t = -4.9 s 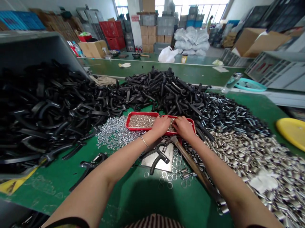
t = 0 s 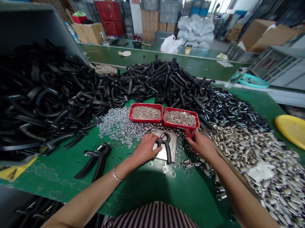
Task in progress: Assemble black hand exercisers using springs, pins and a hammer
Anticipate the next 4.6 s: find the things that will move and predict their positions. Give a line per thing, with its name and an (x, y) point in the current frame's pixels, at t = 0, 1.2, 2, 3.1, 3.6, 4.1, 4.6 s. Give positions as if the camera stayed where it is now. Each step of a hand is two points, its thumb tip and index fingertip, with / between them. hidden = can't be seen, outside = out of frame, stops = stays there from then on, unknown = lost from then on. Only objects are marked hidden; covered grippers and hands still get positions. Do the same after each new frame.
red-handled screwdriver: (189, 135) (166, 132) (177, 131) (181, 137) stops
left hand: (161, 147)/(161, 139) (161, 147)/(160, 139) (161, 146)/(159, 139) (157, 132)/(158, 127) (142, 113)/(143, 114) (149, 117)/(149, 118) (164, 140)/(162, 140)
right hand: (187, 138)/(190, 138) (162, 135)/(165, 133) (172, 133)/(175, 132) (189, 129)/(190, 128) (153, 115)/(152, 115) (153, 113)/(152, 113) (168, 120)/(169, 121)

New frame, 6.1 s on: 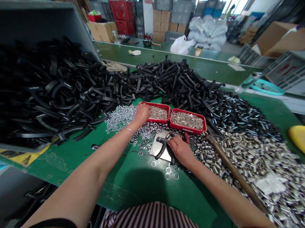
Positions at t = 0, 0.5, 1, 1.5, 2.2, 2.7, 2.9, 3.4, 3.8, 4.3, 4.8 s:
black hand exerciser: (165, 146) (165, 146) (165, 146) (165, 146) (165, 146) (169, 147) (170, 148) (172, 149) (172, 147) (172, 148) (167, 148)
wooden-handled claw hammer: (233, 168) (233, 168) (232, 161) (202, 164) (202, 171) (208, 169) (211, 168) (216, 172) (227, 153) (208, 145) (206, 145)
left hand: (150, 110)/(150, 112) (148, 108)/(149, 108) (148, 107)/(149, 107) (148, 108)/(150, 108) (165, 125)/(167, 125) (175, 134)/(176, 136) (177, 135)/(177, 137) (177, 138)/(176, 139) (172, 146)/(171, 138) (170, 147)/(169, 141) (162, 151)/(160, 150)
right hand: (170, 144)/(169, 145) (183, 149)/(178, 142) (222, 154)/(227, 155) (189, 152)/(189, 158) (192, 149)/(189, 156) (196, 152)/(193, 157) (197, 151)/(193, 156) (196, 153)/(192, 157) (201, 146)/(197, 153) (190, 141)/(192, 147) (187, 142)/(186, 148)

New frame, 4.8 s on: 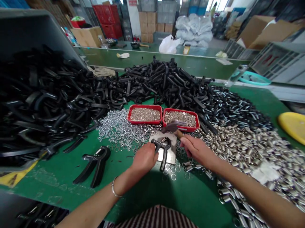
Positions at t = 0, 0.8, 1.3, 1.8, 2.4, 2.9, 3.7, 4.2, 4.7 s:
black hand exerciser: (162, 149) (97, 159) (91, 164) stops
wooden-handled claw hammer: (190, 144) (178, 168) (194, 171) (183, 185) stops
black curved exerciser handle: hidden hidden hidden (91, 132) (129, 142) (131, 145) (151, 147) (151, 153) (153, 153)
steel coil spring: hidden hidden hidden (218, 145) (166, 150) (163, 152) (165, 149) (161, 152) (163, 149)
left hand: (157, 153)/(154, 152) (97, 164)/(94, 165) unknown
right hand: (180, 141)/(180, 147) (184, 167)/(183, 160) (186, 159)/(183, 152) (216, 142)/(219, 146) (171, 153)/(170, 152) (167, 154)/(166, 154) (170, 149)/(169, 149) (165, 150)/(165, 150) (168, 146)/(166, 144)

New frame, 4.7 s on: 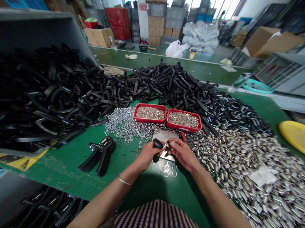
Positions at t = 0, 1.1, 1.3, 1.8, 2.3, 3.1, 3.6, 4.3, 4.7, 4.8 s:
black curved exerciser handle: (157, 149) (153, 155) (140, 143) (154, 134) (159, 140) (156, 144) (163, 148) (162, 150) (160, 148) (159, 149)
steel coil spring: (166, 146) (160, 139) (135, 129) (153, 129) (157, 132) (153, 130) (159, 133) (157, 133) (154, 133) (152, 133)
adjusting screw with black knob: hidden hidden hidden hidden hidden hidden (221, 125) (177, 134) (166, 138) (165, 141)
left hand: (166, 148)/(165, 145) (159, 140)/(160, 143) (142, 129)/(143, 132) (157, 129)/(158, 130) (162, 133)/(162, 135) (158, 130)/(158, 133) (167, 133)/(166, 137) (164, 133)/(164, 136) (161, 133)/(162, 136) (160, 132)/(160, 135)
right hand: (172, 143)/(170, 142) (161, 136)/(161, 138) (157, 132)/(156, 133) (165, 135)/(163, 134) (164, 144)/(168, 143) (197, 143)/(192, 138) (220, 125)/(220, 125) (179, 138)/(179, 132) (167, 141)/(168, 136) (167, 144)/(167, 139)

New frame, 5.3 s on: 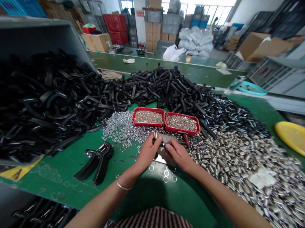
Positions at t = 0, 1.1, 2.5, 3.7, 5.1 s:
wooden-handled claw hammer: hidden hidden (194, 167) (206, 177) (195, 163)
steel coil spring: (156, 136) (157, 140) (165, 141) stops
adjusting screw with black knob: (163, 145) (162, 150) (163, 153) (167, 149) (170, 149)
left hand: (162, 137)/(161, 141) (161, 141)/(161, 143) (168, 144)/(166, 146) (167, 131)/(168, 131) (169, 150)/(162, 135)
right hand: (167, 145)/(165, 150) (164, 149)/(165, 152) (183, 160)/(183, 154) (197, 161)/(193, 161) (180, 145)/(176, 146)

